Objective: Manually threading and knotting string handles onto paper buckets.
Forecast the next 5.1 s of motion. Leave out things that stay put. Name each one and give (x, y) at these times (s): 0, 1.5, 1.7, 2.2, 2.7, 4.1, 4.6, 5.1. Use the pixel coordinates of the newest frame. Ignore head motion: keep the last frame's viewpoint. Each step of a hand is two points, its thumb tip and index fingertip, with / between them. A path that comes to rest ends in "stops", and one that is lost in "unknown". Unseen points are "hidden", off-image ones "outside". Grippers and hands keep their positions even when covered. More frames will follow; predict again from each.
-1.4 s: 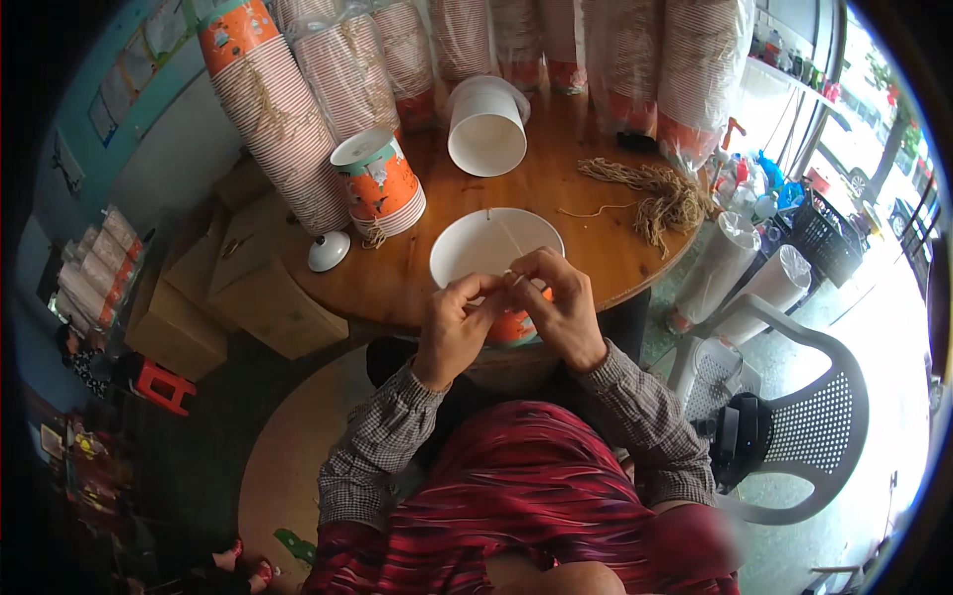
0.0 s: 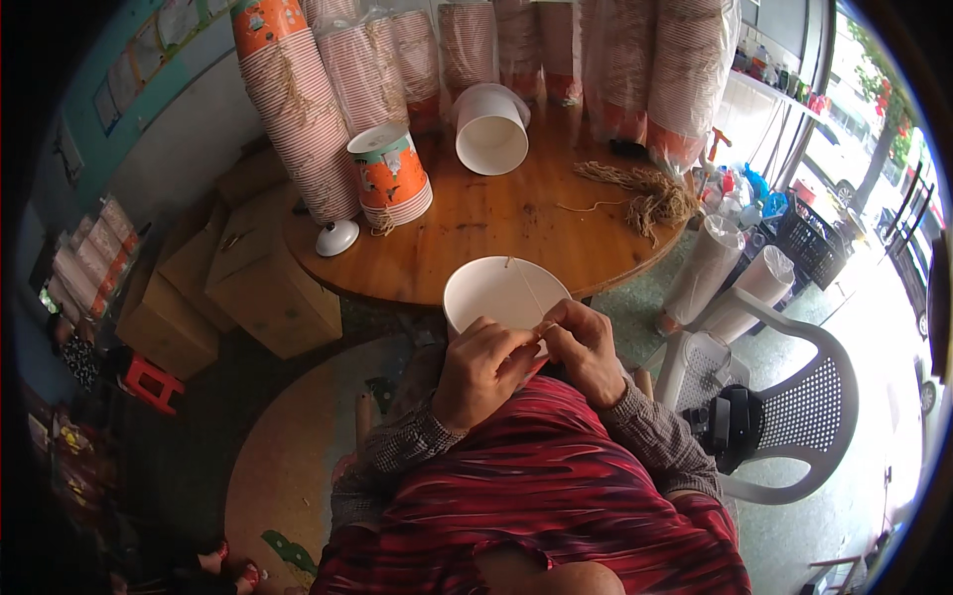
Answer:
orange paper bucket: (506, 302) (517, 327) (514, 327) (506, 324) (511, 324) (532, 322) stops
piece of twine: (532, 305) (544, 322) (523, 318) (510, 304) (517, 313) (541, 307) stops
left hand: (532, 348)/(533, 334) (528, 333)/(523, 325) (522, 324)/(517, 322) (524, 335)/(535, 330) (525, 332)/(533, 325) (525, 331)/(528, 323) (525, 329)/(525, 321) (518, 331)/(528, 328)
right hand: (548, 327)/(550, 333) (567, 312)/(569, 307) (556, 331)/(557, 323) (531, 341)/(531, 333) (540, 324)/(536, 318) (543, 339)/(544, 330) stops

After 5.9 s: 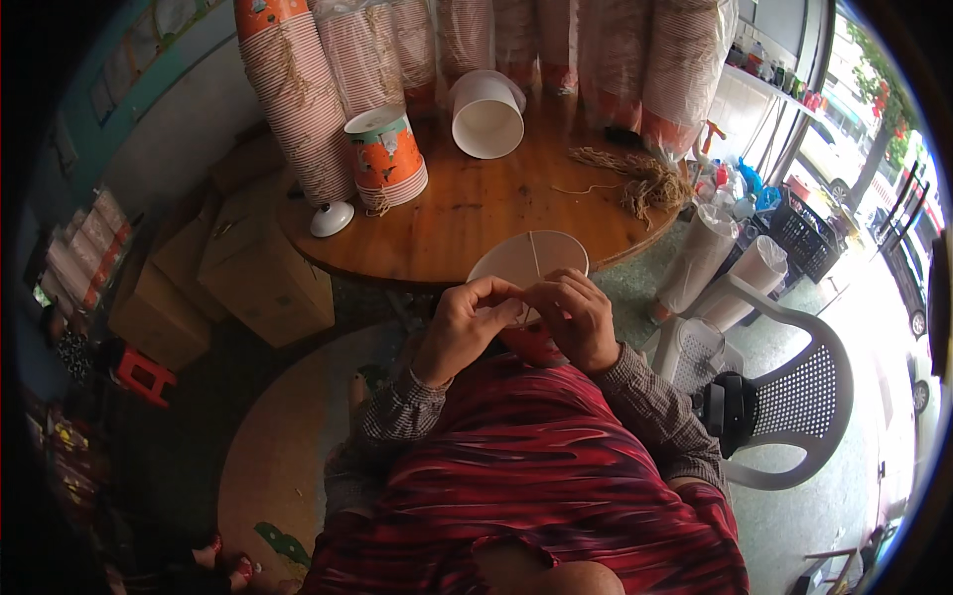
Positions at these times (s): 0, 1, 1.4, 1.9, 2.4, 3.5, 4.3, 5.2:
orange paper bucket: (529, 286) (519, 301) (512, 315) (501, 314) (517, 314) (506, 266) (376, 109) (372, 150)
piece of twine: (538, 274) (531, 285) (524, 294) (534, 298) (565, 294) (520, 278) (367, 145) (369, 186)
left hand: (520, 300)/(526, 298) (507, 303)/(506, 302) (511, 309)/(509, 297) (509, 313)/(500, 309) (513, 315)/(505, 314) (486, 279)/(486, 266) (485, 336)/(483, 329) (488, 356)/(486, 348)
right hand: (538, 309)/(536, 291) (551, 281)/(552, 280) (534, 297)/(534, 291) (560, 287)/(561, 253) (610, 261)/(605, 257) (574, 322)/(564, 324) (398, 87)/(404, 82) (355, 121)/(371, 115)

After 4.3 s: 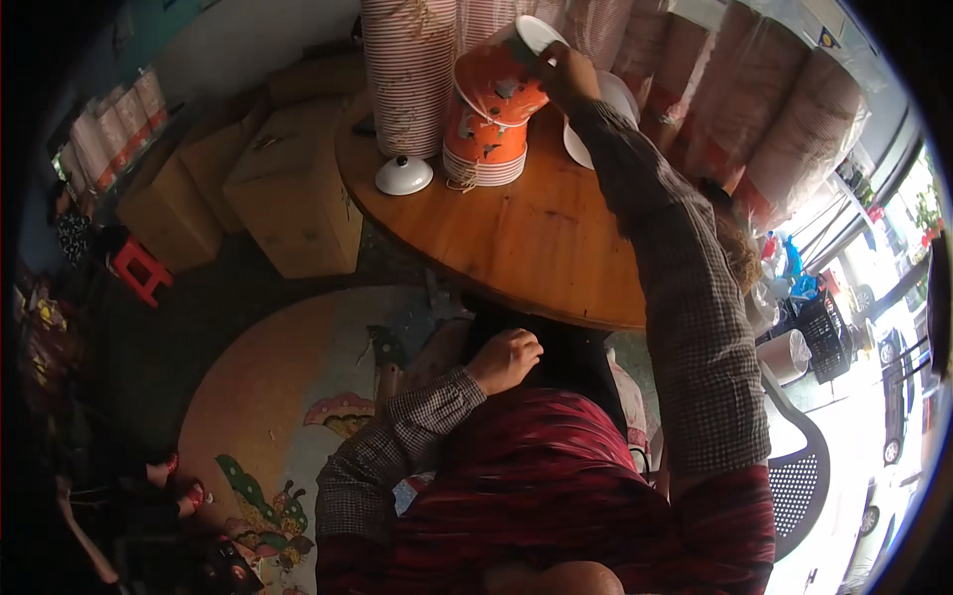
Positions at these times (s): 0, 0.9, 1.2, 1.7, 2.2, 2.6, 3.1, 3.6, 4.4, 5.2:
orange paper bucket: (503, 74) (480, 118) (480, 119) (481, 121) (488, 129) (494, 126) (501, 114) stops
orange paper bucket: (581, 141) (581, 141) (581, 141) (581, 141) (581, 141) (581, 141) (581, 141) (581, 141) (581, 141) (607, 152)
piece of twine: (484, 113) (468, 161) (471, 167) (474, 175) (479, 189) (478, 181) (479, 175) (489, 169) stops
left hand: (540, 361)/(540, 354) (536, 381)/(535, 371) (535, 387)/(533, 377) (523, 324)/(526, 309) (465, 172)/(448, 153) (472, 168)/(455, 152) (470, 177)/(457, 166) (466, 184)/(457, 165) (555, 189)/(563, 169) (575, 153)/(566, 154)
right hand: (539, 61)/(545, 58) (473, 78)/(491, 79) (485, 93)/(494, 84) (487, 101)/(490, 92) (518, 109)/(523, 98) (517, 106)/(527, 98) (516, 95)/(530, 88) (511, 101)/(525, 96) (629, 156)/(628, 158) (635, 169)/(640, 173)

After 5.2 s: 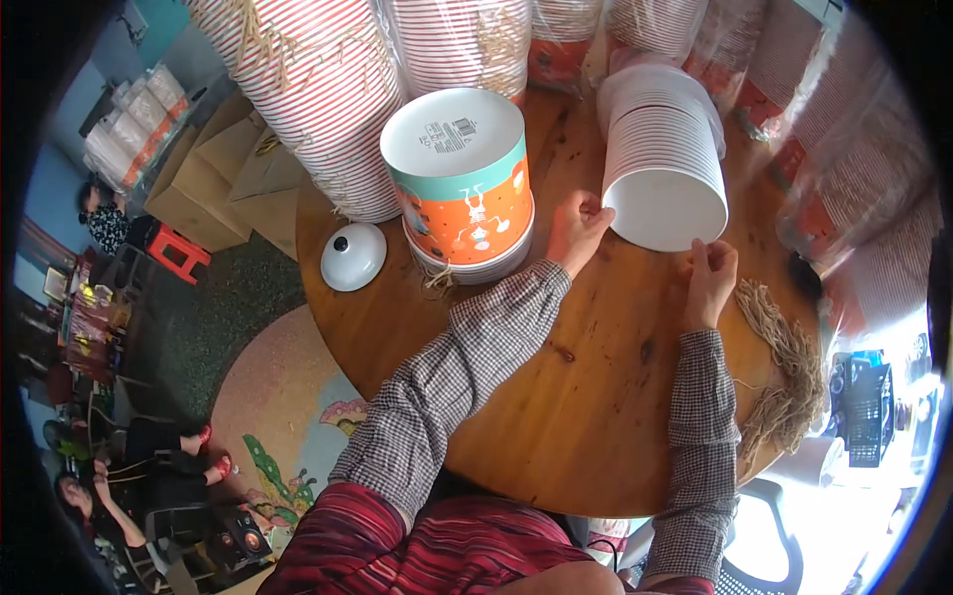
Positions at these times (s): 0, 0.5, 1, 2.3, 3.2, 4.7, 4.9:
orange paper bucket: (664, 205) (658, 204) (655, 202) (655, 214) (663, 282) (608, 244) (608, 244)
piece of twine: (740, 382) (740, 382) (740, 382) (740, 382) (738, 396) (705, 364) (700, 364)
left hand: (611, 208)/(600, 204) (602, 208)/(590, 204) (596, 209)/(589, 208) (600, 230)/(596, 219) (612, 350)/(635, 329) (622, 317)/(609, 321) (616, 320)/(614, 317)
right hand: (701, 240)/(707, 246) (694, 233)/(697, 243) (690, 234)/(690, 243) (693, 255)/(691, 245) (774, 390)/(772, 387) (632, 331)/(633, 325) (631, 335)/(634, 328)

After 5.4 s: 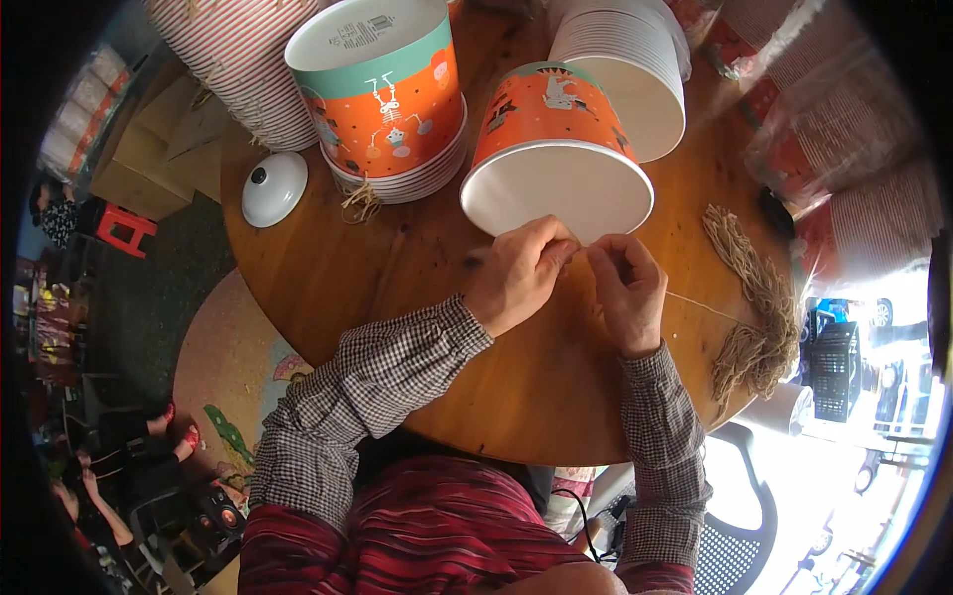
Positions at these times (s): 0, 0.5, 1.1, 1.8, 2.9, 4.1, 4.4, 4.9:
piece of twine: (673, 295) (673, 295) (676, 299) (674, 299) (675, 301) (676, 302) (676, 302) (642, 262)
left hand: (571, 241)/(570, 239) (590, 236)/(584, 269) (570, 209)/(581, 261) (575, 235)/(574, 246) (580, 239)/(576, 253) (575, 243)/(576, 237) (574, 244)/(573, 238) (557, 234)/(569, 213)
right hand: (596, 257)/(599, 253) (594, 257)/(595, 250) (596, 258)/(597, 249) (591, 260)/(596, 252) (594, 259)/(597, 244) (597, 256)/(599, 252) (596, 257)/(599, 250) (693, 231)/(689, 227)

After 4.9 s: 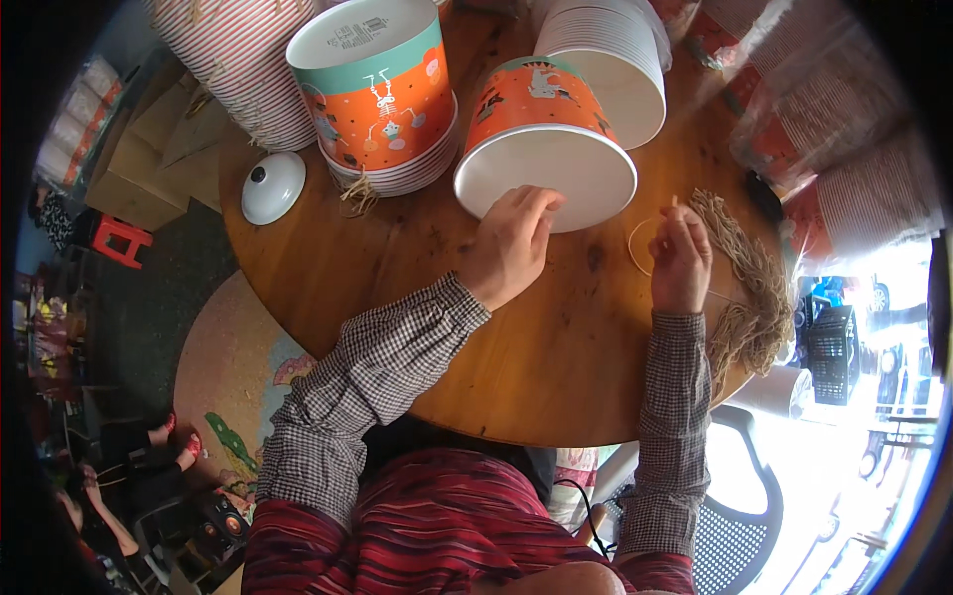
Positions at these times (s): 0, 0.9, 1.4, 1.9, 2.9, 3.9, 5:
orange paper bucket: (543, 143) (521, 132) (529, 146) (524, 149) (525, 148) (527, 157) (509, 152)
piece of twine: (631, 245) (663, 284) (679, 279) (669, 292) (655, 292) stops
left hand: (548, 219)/(558, 199) (552, 242)/(561, 211) (550, 243)/(558, 222) (557, 240)/(564, 196) (551, 245)/(550, 227) (568, 234)/(577, 221) (577, 258)/(585, 248)
right hand: (679, 212)/(675, 209) (563, 248)/(566, 241) (577, 255)/(583, 245) (583, 238)/(581, 237) (564, 239)/(565, 236) (585, 232)/(585, 230) (573, 231)/(573, 220)

